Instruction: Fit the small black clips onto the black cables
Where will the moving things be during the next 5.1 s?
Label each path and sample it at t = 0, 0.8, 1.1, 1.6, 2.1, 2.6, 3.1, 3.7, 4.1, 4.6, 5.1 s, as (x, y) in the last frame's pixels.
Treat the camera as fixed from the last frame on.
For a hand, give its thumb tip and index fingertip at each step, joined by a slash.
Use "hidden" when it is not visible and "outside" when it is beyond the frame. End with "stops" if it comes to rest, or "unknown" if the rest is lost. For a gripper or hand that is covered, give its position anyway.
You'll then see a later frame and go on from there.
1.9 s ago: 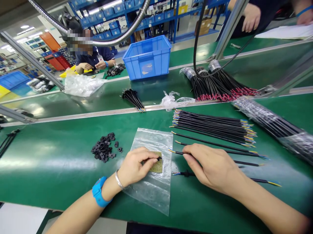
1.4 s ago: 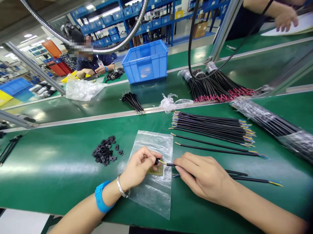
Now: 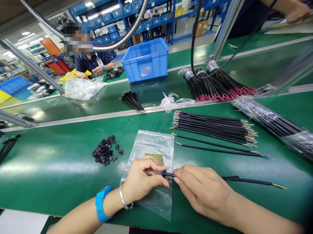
black cable: (202, 177) (223, 173) (222, 174) (221, 182) stops
black cable: (223, 151) (223, 151) (223, 151) (220, 151) (219, 160) (226, 183) (227, 183) (226, 185) (225, 192) (220, 167) (226, 172)
small black clip: (164, 174) (186, 162) (187, 170) stops
small black clip: hidden hidden hidden (150, 159) (162, 166) (161, 163) (164, 168) (170, 182) (172, 181) (184, 160) (188, 166)
left hand: (172, 185)/(165, 172) (143, 158)/(142, 141) (118, 147)/(120, 147) (150, 161)/(150, 156) (163, 171)/(162, 173) (160, 157)/(155, 164) (167, 176)/(159, 167) (178, 191)/(175, 177) (178, 185)/(177, 177) (118, 152)/(123, 149) (139, 151)/(136, 146)
right hand: (181, 179)/(177, 183) (192, 164)/(193, 169) (193, 166)/(196, 172) (192, 148)/(191, 148) (189, 153)/(188, 154) (179, 170)/(174, 170) (181, 171)/(176, 172) (180, 181)/(179, 190) (178, 179)/(179, 191) (191, 160)/(187, 161) (197, 167)/(199, 171)

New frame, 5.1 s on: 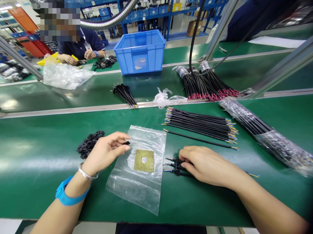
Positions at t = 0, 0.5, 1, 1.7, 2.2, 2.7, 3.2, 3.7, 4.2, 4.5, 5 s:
black cable: (201, 140) (204, 144) (202, 162) (211, 170) (211, 171) (214, 176) (212, 183) (217, 166) (212, 166) (214, 164) (213, 171)
small black clip: (127, 143) (145, 153) (152, 159) (148, 157) (153, 167) (162, 178) (161, 172) (179, 154) (178, 157) (182, 153) (178, 160)
left hand: (129, 147)/(127, 142) (142, 155)/(144, 152) (148, 163)/(152, 154) (148, 156)/(143, 151) (159, 178)/(153, 162) (168, 187)/(169, 175) (168, 180)/(167, 167) (143, 157)/(142, 137) (102, 135)/(105, 134) (104, 133)/(104, 132) (120, 134)/(118, 132)
right hand: (186, 162)/(187, 166) (184, 138)/(182, 137) (178, 157)/(173, 155) (172, 165)/(168, 165) (172, 170)/(168, 170) (172, 178)/(170, 189) (171, 173)/(168, 180) (183, 156)/(183, 160) (185, 156)/(185, 161) (189, 153)/(191, 159) (186, 151)/(184, 152)

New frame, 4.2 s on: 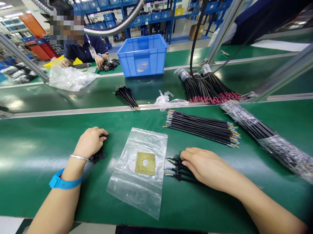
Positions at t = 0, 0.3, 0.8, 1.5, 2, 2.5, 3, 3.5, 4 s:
black cable: hidden hidden hidden (206, 147) (207, 152) (213, 179) (214, 179) (213, 183) (214, 183)
black cable: hidden hidden hidden (208, 143) (214, 146) stops
small black clip: (179, 161) (183, 156) (179, 163) (179, 163) (179, 163) hidden hidden hidden hidden
small black clip: hidden hidden (121, 136) (140, 150) (153, 167) (148, 159) (152, 163) (158, 173) (164, 173)
left hand: (104, 137)/(107, 135) (106, 134)/(106, 133) (122, 136)/(120, 133) (141, 154)/(142, 148) (151, 171)/(151, 173) (149, 155)/(144, 161) (154, 168)/(147, 165) (165, 185)/(162, 171) (168, 190)/(167, 166)
right hand: (186, 160)/(186, 165) (190, 157)/(193, 162) (187, 155)/(185, 155) (185, 143)/(183, 143) (189, 148)/(186, 143) (175, 169)/(170, 170) (174, 170)/(168, 171) (171, 178)/(168, 182) (173, 175)/(170, 182)

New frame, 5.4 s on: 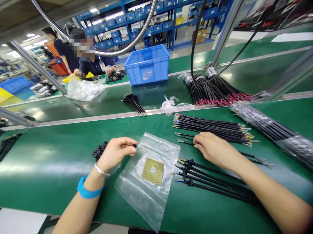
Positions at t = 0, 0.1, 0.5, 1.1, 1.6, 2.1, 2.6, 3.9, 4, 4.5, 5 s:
black cable: (223, 151) (222, 148) (224, 152) (230, 178) (229, 175) (230, 177) (229, 175) (234, 193) (234, 194) (230, 188) (240, 168)
small black clip: (134, 146) (144, 153) (149, 156) (158, 162) (158, 163) (157, 161) (157, 163) (171, 186) (171, 184) (172, 177) (200, 155)
left hand: (136, 149)/(136, 144) (145, 157)/(147, 151) (153, 170)/(160, 171) (159, 162)/(154, 154) (159, 163)/(153, 156) (159, 160)/(152, 154) (157, 162)/(152, 158) (179, 191)/(178, 178) (179, 189)/(179, 177) (167, 178)/(168, 165) (147, 152)/(148, 144)
right hand: (197, 143)/(196, 144) (196, 140)/(195, 142) (196, 141)/(195, 143) (184, 169)/(180, 169) (182, 167)/(178, 168) (183, 172)/(178, 171) (183, 170)/(179, 171) (184, 186)/(181, 195) (185, 183)/(181, 194) (181, 178)/(175, 178) (204, 156)/(201, 157)

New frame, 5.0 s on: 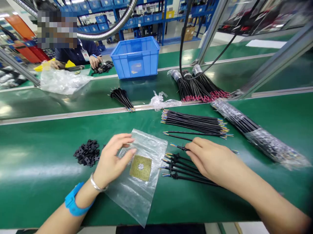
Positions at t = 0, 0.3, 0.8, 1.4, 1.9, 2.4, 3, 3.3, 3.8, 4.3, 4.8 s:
black cable: (218, 159) (209, 163) (200, 162) hidden hidden hidden hidden hidden hidden hidden hidden
black cable: (201, 142) (201, 142) (202, 142) (200, 151) (197, 158) (192, 163) (196, 164) (194, 167) (197, 173) (194, 183) (197, 184)
black cable: (197, 135) (197, 135) (202, 140) (193, 153) (188, 163) (183, 172) (187, 170) (186, 175) (184, 179) (184, 187) (187, 186)
small black clip: (185, 149) (178, 152) (178, 151) hidden hidden hidden hidden hidden hidden hidden hidden
small black clip: hidden hidden hidden (138, 156) (149, 167) (145, 159) (146, 161) (146, 161) (150, 174) (157, 185) (160, 182)
left hand: (134, 150)/(135, 142) (117, 141)/(117, 135) (101, 145)/(105, 144) (135, 159)/(140, 154) (145, 169)/(151, 162) (145, 158)/(138, 150) (144, 161)/(139, 152) (145, 163)/(140, 153) (154, 183)/(153, 170) (160, 189)/(165, 179) (163, 185)/(168, 174)
right hand: (188, 150)/(186, 151) (185, 153)/(179, 152) (179, 136)/(180, 136) (174, 148)/(172, 147) (173, 163)/(167, 159) (169, 171)/(161, 166) (171, 169)/(164, 164) (171, 174)/(162, 168) (171, 181)/(162, 176) (170, 187)/(162, 190) (177, 185)/(168, 190)

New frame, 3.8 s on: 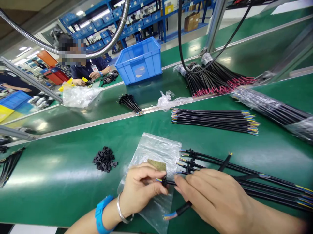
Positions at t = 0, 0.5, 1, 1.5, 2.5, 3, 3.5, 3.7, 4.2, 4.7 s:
black cable: (218, 182) (216, 194) (219, 196) (228, 164) (210, 165) stops
black cable: (203, 189) (205, 197) (209, 196) (228, 162) hidden hidden hidden (220, 176) (225, 184) (223, 178)
small black clip: (164, 181) (172, 193) (175, 191) (190, 155) hidden hidden hidden hidden hidden hidden
small black clip: hidden hidden hidden hidden hidden (117, 154) (126, 151) (152, 162) (161, 167) (159, 169)
left hand: (169, 191)/(166, 177) (177, 198)/(180, 188) (179, 193)/(183, 181) (129, 148)/(131, 143) (106, 152)/(111, 148) (114, 159)/(118, 154) (123, 152)/(129, 151) (148, 163)/(151, 163) (160, 169)/(160, 172) (159, 170)/(153, 172)
right hand: (187, 191)/(177, 184) (187, 198)/(178, 200) (196, 194)/(186, 199) (200, 153)/(200, 160) unknown

